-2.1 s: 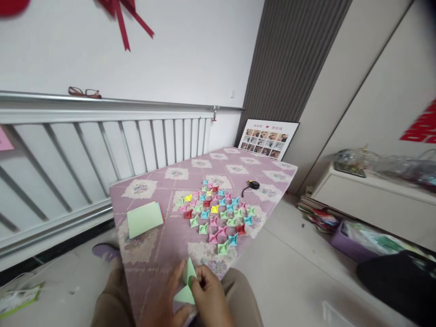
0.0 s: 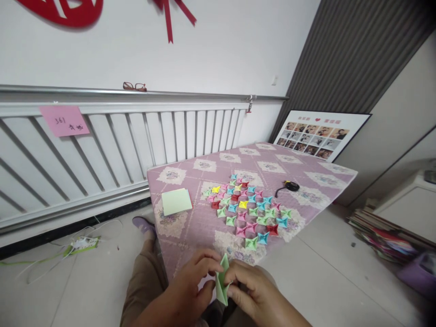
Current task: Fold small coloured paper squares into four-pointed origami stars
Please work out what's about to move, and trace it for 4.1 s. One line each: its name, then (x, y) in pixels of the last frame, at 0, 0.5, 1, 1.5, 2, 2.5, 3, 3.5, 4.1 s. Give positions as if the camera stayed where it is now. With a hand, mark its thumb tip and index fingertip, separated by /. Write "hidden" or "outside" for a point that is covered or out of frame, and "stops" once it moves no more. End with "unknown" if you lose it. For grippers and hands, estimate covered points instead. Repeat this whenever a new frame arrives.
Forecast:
light green folded paper: (222, 280) (221, 286) (224, 275) (221, 266) (220, 266) (223, 274) (216, 274) (212, 284) (212, 275)
left hand: (210, 283)/(224, 273) (218, 298)/(225, 288) (222, 270)/(214, 278) (219, 271)/(216, 264) (221, 272)/(222, 271) (220, 281)/(223, 279) (211, 284)/(212, 288) (202, 269)/(200, 279) (207, 280)/(206, 290)
right hand: (225, 286)/(225, 294) (230, 278)/(233, 293) (232, 268)/(231, 283) (227, 266)/(235, 276) (226, 270)/(234, 281) (227, 260)/(231, 273) (222, 259)/(225, 274) (215, 267)/(219, 282) (217, 259)/(220, 273)

